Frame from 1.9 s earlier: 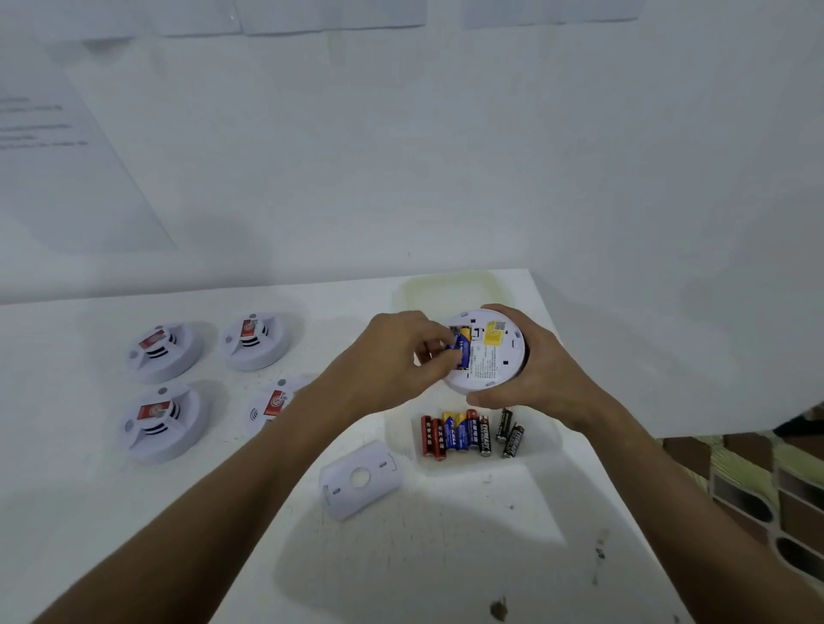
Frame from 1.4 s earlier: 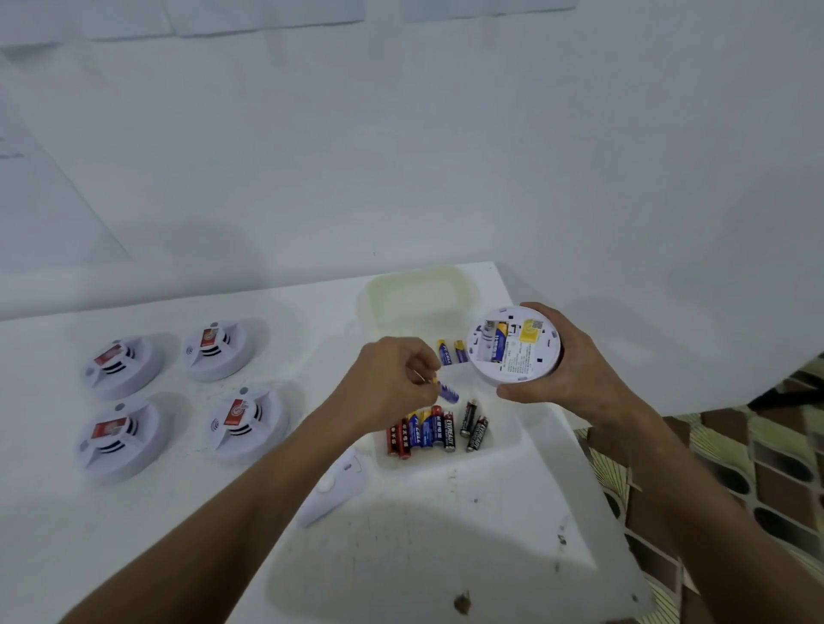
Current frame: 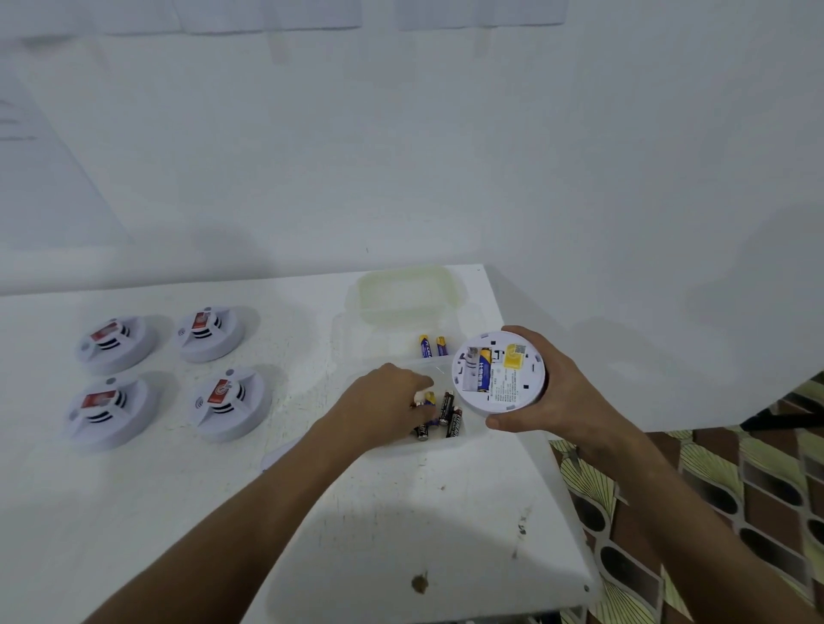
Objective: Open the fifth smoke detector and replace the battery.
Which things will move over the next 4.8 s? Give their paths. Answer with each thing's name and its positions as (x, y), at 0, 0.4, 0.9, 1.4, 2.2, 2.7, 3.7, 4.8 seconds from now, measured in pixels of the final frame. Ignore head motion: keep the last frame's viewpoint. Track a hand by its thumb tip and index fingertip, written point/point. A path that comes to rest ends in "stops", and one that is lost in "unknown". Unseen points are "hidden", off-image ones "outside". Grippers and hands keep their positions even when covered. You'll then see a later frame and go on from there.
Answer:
white round smoke detector: (498, 372) (481, 368) (469, 365) (487, 356) (501, 362) (498, 361) (500, 342) (494, 338)
blue and yellow battery: (426, 398) (438, 413) stops
blue and yellow battery: (484, 369) (461, 369) (451, 365) (443, 336) (434, 386) (429, 411) stops
left hand: (436, 401)/(429, 390) (459, 382)/(462, 342) (451, 372)/(451, 338) (446, 330)/(432, 321) (445, 399)/(442, 392) (430, 399)/(427, 403) (434, 340)/(422, 335) (467, 339)/(464, 335)
right hand: (492, 426)/(497, 344) (474, 422)/(472, 336) (459, 412)/(458, 328) (478, 408)/(481, 326) (493, 414)/(497, 332) (490, 413)/(494, 329) (492, 387)/(500, 315) (479, 384)/(488, 310)

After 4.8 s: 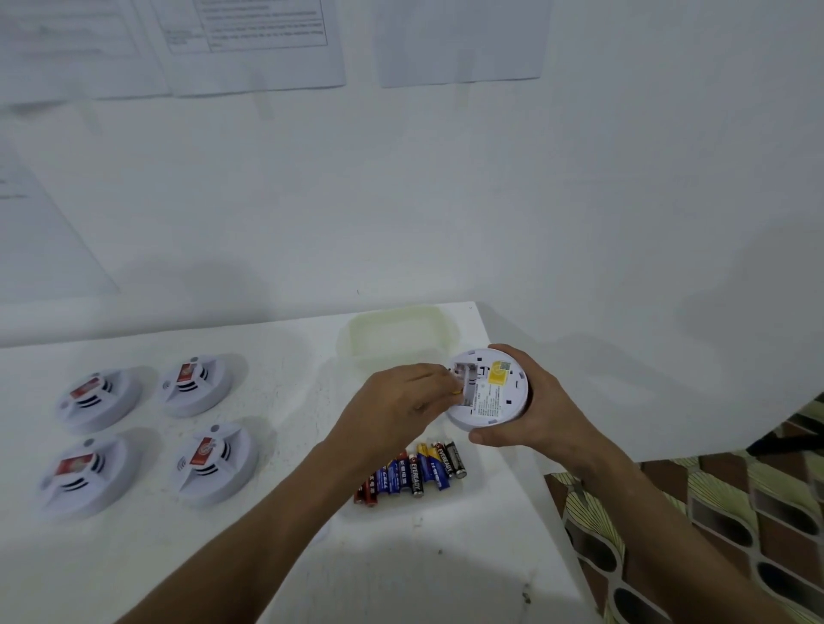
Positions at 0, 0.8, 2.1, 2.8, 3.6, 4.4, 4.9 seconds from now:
white round smoke detector: (487, 389) (485, 388) (486, 385) (357, 403) (331, 432) (331, 434) (326, 424)
white mounting plate: (293, 526) (293, 526) (293, 526) (293, 526) (270, 539) (206, 483) (301, 428)
blue and yellow battery: hidden (457, 384) (459, 381) (322, 403) (301, 438) (300, 440) hidden
blue and yellow battery: hidden hidden (425, 350) (322, 407) (308, 439) (307, 441) hidden
left hand: (458, 392)/(456, 387) (460, 387)/(450, 356) (429, 342)/(421, 335) (341, 434)/(341, 375) (278, 533)/(263, 448) (225, 518)/(190, 505) (313, 457)/(306, 398)
right hand: (474, 438)/(480, 359) (479, 438)/(480, 360) (479, 436)/(483, 357) (355, 466)/(344, 370) (336, 498)/(322, 397) (335, 499)/(321, 398) (321, 489)/(311, 387)

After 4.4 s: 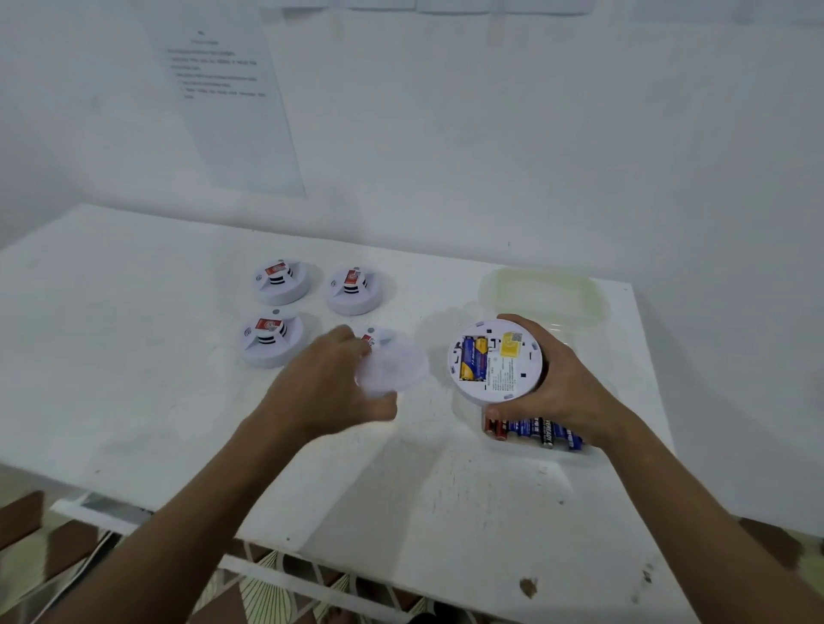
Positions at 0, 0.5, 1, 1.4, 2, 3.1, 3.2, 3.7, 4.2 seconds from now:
white round smoke detector: (496, 362) (495, 351) (493, 351) (489, 356) (483, 338) (465, 341) (463, 341) (443, 334) (416, 324)
white mounting plate: (391, 365) (487, 347) (486, 352) (485, 358) (484, 339) hidden hidden hidden hidden
left hand: (394, 400)/(366, 380) (490, 373)/(483, 322) (487, 371)/(476, 333) (471, 374)/(478, 334) (454, 376)/(472, 309) (452, 382)/(462, 296) (450, 379)/(462, 296) (429, 368)/(446, 293) (400, 354)/(419, 284)
right hand: (489, 417)/(491, 327) (481, 404)/(485, 314) (481, 403)/(487, 318) (486, 406)/(481, 320) (471, 393)/(482, 302) (462, 391)/(469, 302) (459, 394)/(467, 301) (440, 388)/(448, 295) (412, 374)/(419, 287)

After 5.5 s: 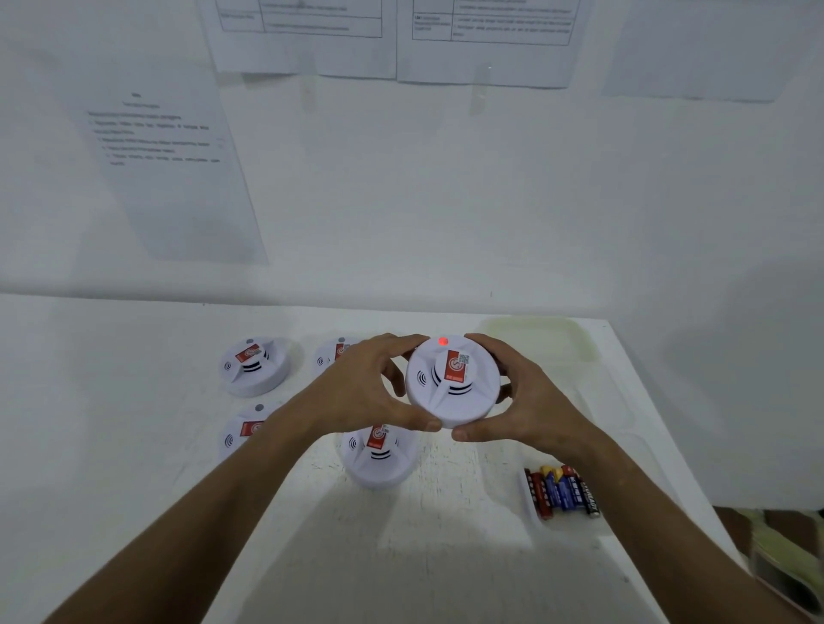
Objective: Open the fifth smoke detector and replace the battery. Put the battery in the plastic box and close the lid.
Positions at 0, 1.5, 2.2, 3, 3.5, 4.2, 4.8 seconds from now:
white round smoke detector: (452, 380) (446, 359) (442, 353) (435, 354) (431, 364) (438, 369) (438, 369)
left hand: (441, 417)/(440, 341) (434, 391)/(432, 323) (433, 388)/(433, 323) (430, 384)/(420, 347) (424, 392)/(409, 365) (514, 335)/(489, 309) (517, 344)/(489, 311)
right hand: (451, 432)/(457, 341) (448, 407)/(455, 324) (444, 399)/(452, 323) (443, 386)/(443, 337) (440, 392)/(441, 350) (581, 347)/(585, 312) (569, 342)/(573, 311)

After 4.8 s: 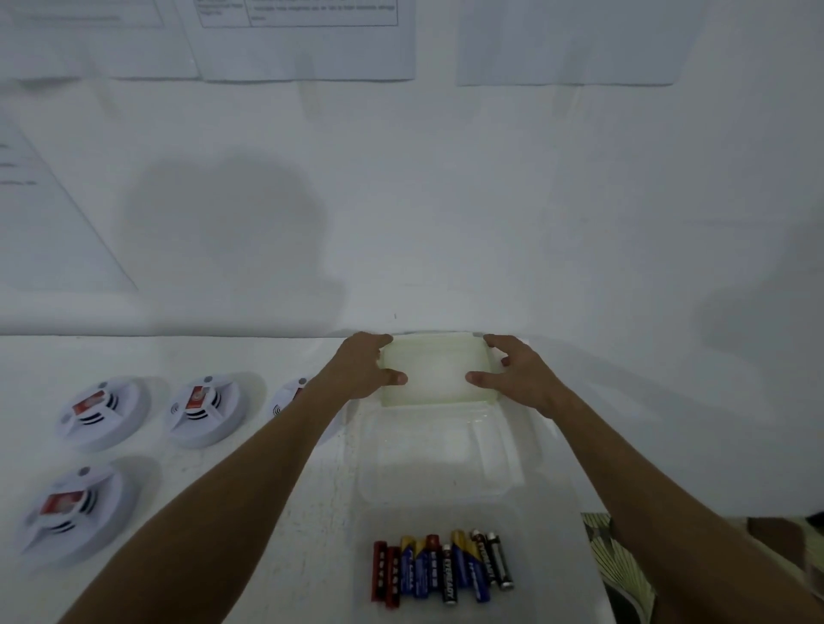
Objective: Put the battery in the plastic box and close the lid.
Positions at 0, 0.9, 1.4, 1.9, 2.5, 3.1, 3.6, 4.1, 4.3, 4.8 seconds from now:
clear lid with green rim: (435, 368) (440, 539) (450, 558) (441, 579) (446, 618) (446, 613) (448, 598) (447, 589) (448, 586) (446, 597)
left hand: (408, 379)/(387, 337) (386, 535)/(357, 465) (380, 549)/(360, 488) (372, 568)/(353, 512) outside/(352, 546) outside/(376, 544) outside/(422, 532) outside/(429, 537) outside/(429, 538) outside/(426, 539)
right hand: (467, 375)/(482, 335) (492, 562)/(510, 475) (504, 563)/(523, 478) (493, 591)/(512, 514) outside/(515, 550) outside/(506, 548) outside/(470, 540) outside/(476, 519) outside/(473, 528) outside/(483, 529)

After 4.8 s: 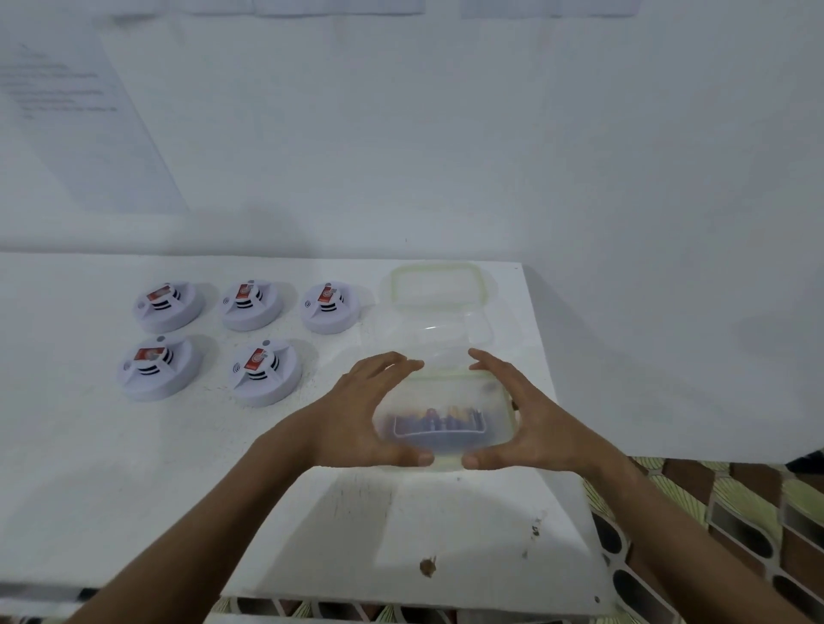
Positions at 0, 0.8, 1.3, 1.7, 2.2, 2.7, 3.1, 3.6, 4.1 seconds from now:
clear lid with green rim: (436, 286) (441, 276) (444, 248) (436, 284) (428, 315) (441, 312) (444, 304) (443, 302) (451, 304)
clear plastic box: (427, 332) (427, 332) (427, 332) (427, 332) (427, 332) (441, 327) (444, 318) (443, 317) (450, 318)
left hand: (429, 451)/(426, 357) (413, 278)/(400, 253) (413, 255)/(388, 208) (401, 287)/(374, 239) (392, 314)/(361, 282) (402, 301)/(377, 279) (427, 318)/(388, 265) (425, 317)/(388, 266) (430, 343)/(430, 262)
right hand: (464, 461)/(469, 349) (457, 277)/(479, 250) (465, 244)/(489, 221) (468, 283)/(484, 239) (463, 303)/(477, 274) (477, 312)/(496, 278) (461, 345)/(504, 278) (464, 346)/(507, 280) (463, 343)/(470, 264)

